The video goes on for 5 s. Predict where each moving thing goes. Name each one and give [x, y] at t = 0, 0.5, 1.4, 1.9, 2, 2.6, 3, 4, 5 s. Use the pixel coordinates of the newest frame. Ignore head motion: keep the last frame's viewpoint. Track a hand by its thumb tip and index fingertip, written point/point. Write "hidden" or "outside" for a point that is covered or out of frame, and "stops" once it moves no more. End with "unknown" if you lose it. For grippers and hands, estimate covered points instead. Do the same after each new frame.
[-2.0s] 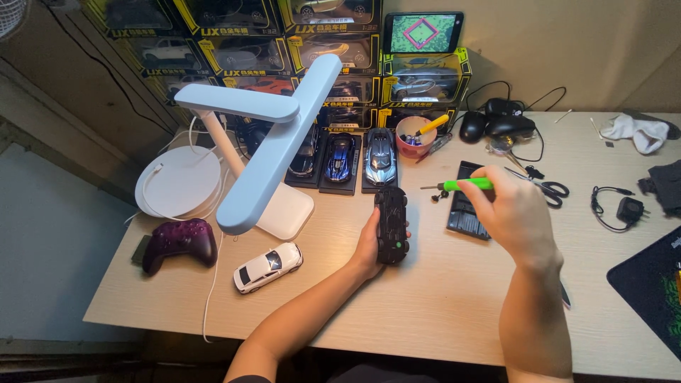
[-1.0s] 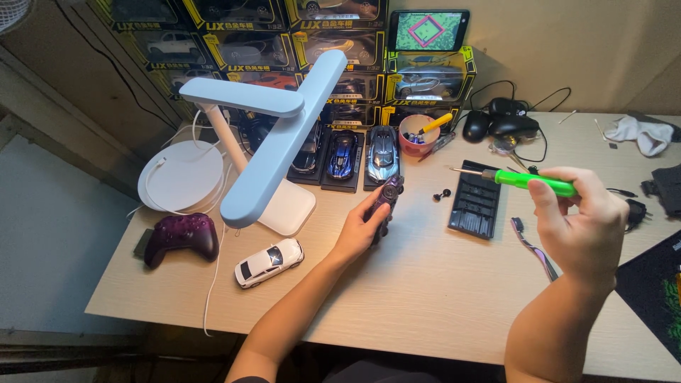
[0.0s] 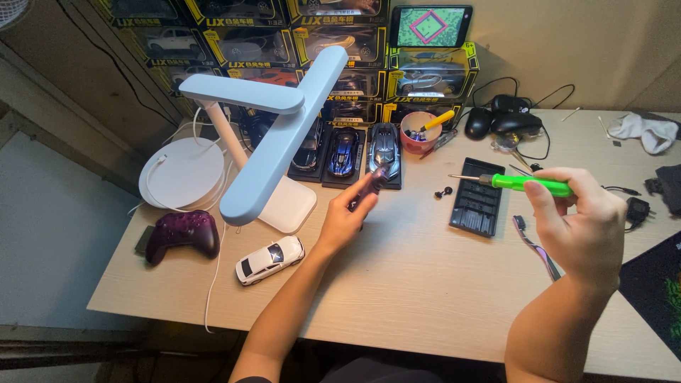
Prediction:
purple toy car with black underside: [368, 189] [388, 213] stops
green-handled screwdriver: [512, 183] [516, 184] [501, 240] [480, 249] [476, 254] [472, 248] [465, 244] [468, 243] [471, 240]
left hand: [374, 198]/[370, 174] [395, 230]/[391, 203] [391, 233]/[387, 200] stops
right hand: [533, 182]/[541, 180] [538, 182]/[545, 180] [488, 241]/[490, 230] [482, 248]/[481, 248] [479, 254]/[477, 250] [462, 251]/[467, 238] [461, 244]/[458, 229] [466, 248]/[468, 241] [461, 245]/[469, 233]

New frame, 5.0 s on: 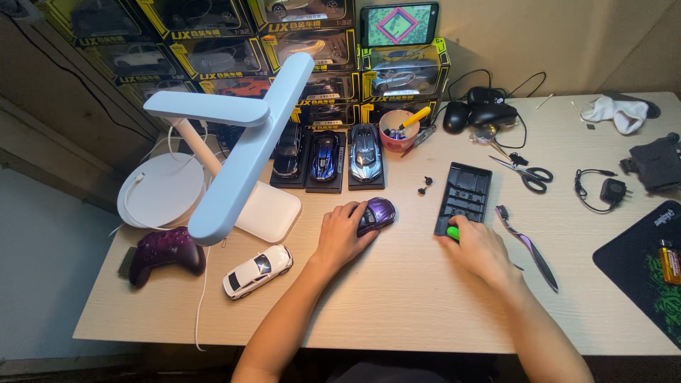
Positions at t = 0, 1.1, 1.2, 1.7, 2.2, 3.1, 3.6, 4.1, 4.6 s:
purple toy car with black underside: [372, 216] [372, 216] [372, 216] [372, 216] [372, 217] [371, 217] [368, 218] [371, 204] [384, 164]
green-handled screwdriver: [454, 233] [456, 232] [457, 232] [460, 231] [464, 233] [505, 242] [488, 240] [515, 227] [428, 203]
black rectangular plastic display base: [463, 199] [453, 198] [454, 198] [454, 199] [439, 188] stops
left hand: [374, 234]/[366, 203] [374, 234]/[366, 202] [374, 234]/[366, 203] [374, 234]/[366, 202] [374, 236]/[365, 203] [373, 237]/[363, 202] [367, 240]/[353, 205] [369, 203]/[377, 205] [366, 161]/[401, 164]
right hand: [445, 239]/[453, 227] [447, 240]/[448, 233] [448, 240]/[450, 234] [448, 242]/[454, 236] [456, 244]/[457, 237] [485, 249]/[485, 251] [476, 247]/[471, 244] [495, 224]/[492, 220] [407, 200]/[409, 199]

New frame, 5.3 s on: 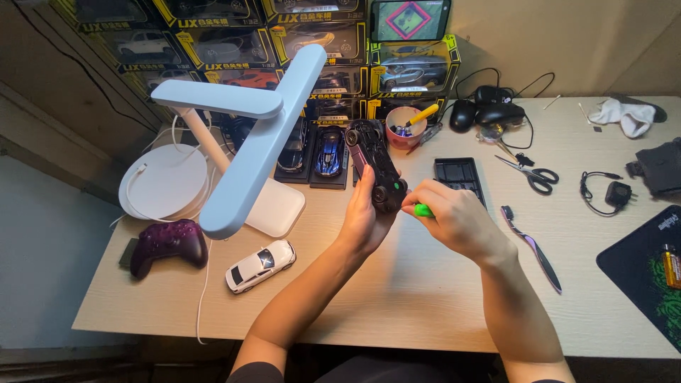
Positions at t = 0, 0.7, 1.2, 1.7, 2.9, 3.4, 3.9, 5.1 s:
purple toy car with black underside: [377, 166] [378, 168] [379, 167] [374, 167] [373, 167] [381, 170] [382, 171] [389, 194]
green-handled screwdriver: [425, 211] [423, 217] [418, 224] [429, 215] [417, 220] [482, 205] [453, 206] [447, 204]
left hand: [367, 167]/[385, 165] [360, 170]/[392, 170] [359, 172]/[395, 170] [352, 170]/[389, 168] [347, 169]/[384, 165] [369, 169]/[395, 174] [379, 172]/[402, 181] [380, 185]/[406, 195]
right hand: [405, 204]/[411, 208] [400, 202]/[401, 208] [401, 203]/[400, 207] [400, 199]/[397, 203] [394, 202]/[388, 196] [509, 202]/[483, 198] [447, 204]/[450, 204] [425, 200]/[466, 174]

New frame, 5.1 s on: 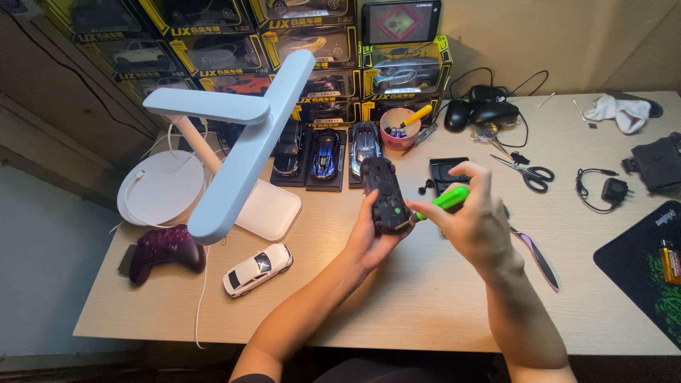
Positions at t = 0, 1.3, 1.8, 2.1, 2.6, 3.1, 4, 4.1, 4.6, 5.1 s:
purple toy car with black underside: [385, 196] [382, 213] stops
green-handled screwdriver: [441, 204] [411, 237] [410, 236] [414, 235] [415, 236] [414, 237] [417, 239] [416, 238] [412, 234] [410, 235]
left hand: [376, 188]/[402, 197] [371, 210]/[396, 217] stops
right hand: [419, 202]/[459, 175] [411, 230]/[434, 231] [412, 236]/[418, 224] [412, 232]/[428, 226] [432, 230]/[439, 227] [418, 233]/[441, 232] [410, 239]/[437, 236] [415, 242]/[428, 229] [411, 240]/[419, 216] [417, 238]/[425, 230]

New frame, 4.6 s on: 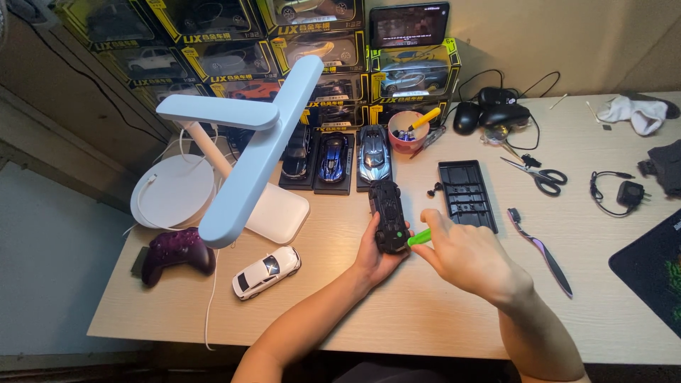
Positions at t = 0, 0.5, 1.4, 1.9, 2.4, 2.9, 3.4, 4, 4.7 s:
right hand: [418, 244]/[426, 220] [424, 242]/[432, 234] [423, 242]/[431, 232] [424, 246]/[431, 234] [426, 242]/[428, 237] [417, 245]/[424, 237] [417, 248]/[420, 233] [410, 241]/[415, 223] [418, 231]/[442, 230]

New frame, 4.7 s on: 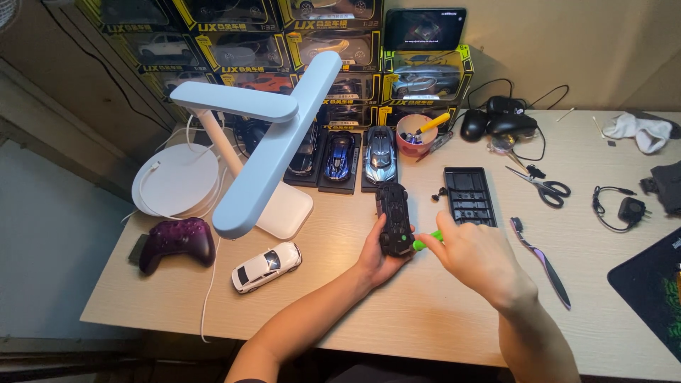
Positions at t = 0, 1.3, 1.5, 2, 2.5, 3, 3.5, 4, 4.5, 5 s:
green-handled screwdriver: [427, 240] [418, 243] [418, 246] [418, 244] [420, 247] [420, 243] [421, 245] [425, 252] stops
right hand: [424, 234]/[447, 234] [422, 244]/[431, 242] [417, 246]/[438, 243] [415, 244]/[439, 243] [423, 255]/[428, 239] [423, 246]/[434, 238] [423, 252]/[426, 235] [433, 255]/[429, 248] [423, 263]/[431, 248] [430, 263]/[435, 253]

